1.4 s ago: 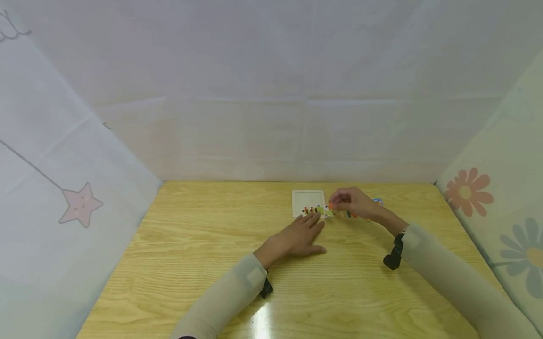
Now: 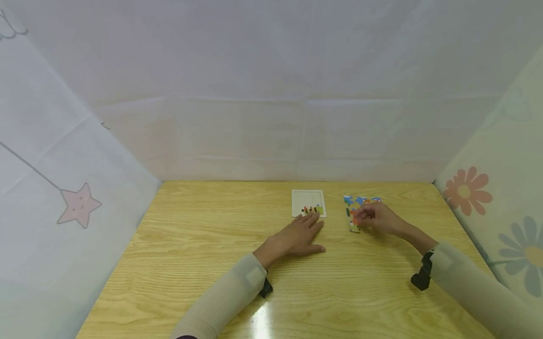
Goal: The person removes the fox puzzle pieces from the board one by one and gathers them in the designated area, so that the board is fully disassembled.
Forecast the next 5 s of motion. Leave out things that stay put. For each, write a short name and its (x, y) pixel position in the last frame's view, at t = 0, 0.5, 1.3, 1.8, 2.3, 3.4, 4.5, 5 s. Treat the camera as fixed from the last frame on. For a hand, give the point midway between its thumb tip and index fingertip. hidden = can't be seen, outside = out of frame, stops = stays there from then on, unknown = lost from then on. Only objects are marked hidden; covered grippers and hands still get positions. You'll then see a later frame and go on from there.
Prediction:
right hand: (348, 221) (348, 222) (347, 220) (335, 214) (321, 202) (304, 202) (302, 206) (302, 206)

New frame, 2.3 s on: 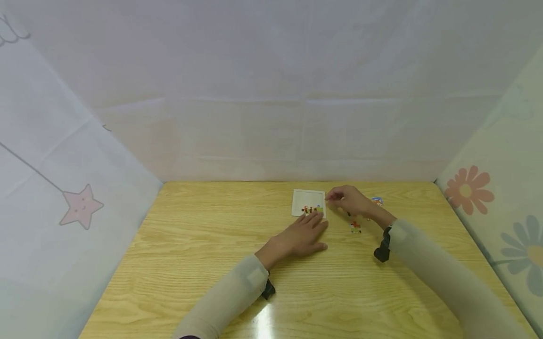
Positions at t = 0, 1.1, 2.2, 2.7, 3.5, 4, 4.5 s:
puzzle piece with dark fox legs: (309, 210) (309, 210) (309, 210) (310, 209) (310, 207) (313, 204) (323, 206)
right hand: (321, 202) (305, 202) (303, 206) (302, 206) (302, 203) (307, 199) (316, 201)

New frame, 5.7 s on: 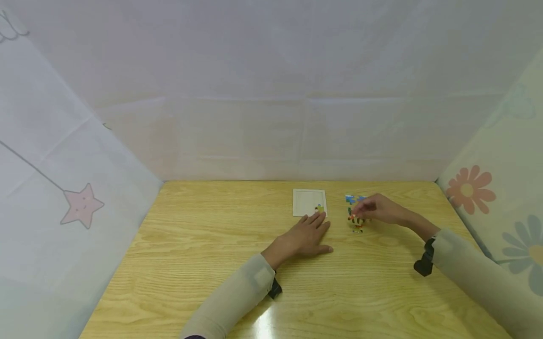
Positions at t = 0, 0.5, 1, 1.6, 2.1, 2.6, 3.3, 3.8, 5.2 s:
puzzle piece with dark fox legs: (355, 221) (366, 226) (371, 228) stops
right hand: (349, 216) (360, 221) (366, 224) (366, 225) (366, 225) (357, 216) (335, 206) (324, 201) (314, 205)

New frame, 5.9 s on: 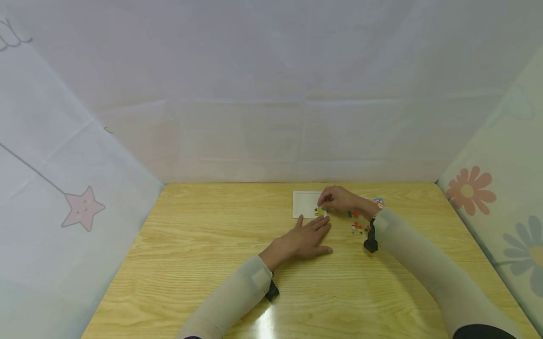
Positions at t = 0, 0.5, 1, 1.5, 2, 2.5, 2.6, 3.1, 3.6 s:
green corner puzzle piece: (320, 211) (320, 211) (320, 211) (328, 208) (341, 210) (357, 213) (361, 214) (376, 219) (387, 228)
right hand: (313, 206) (312, 206) (313, 205) (321, 200) (334, 203) (351, 209) (354, 209) (369, 215) (380, 222)

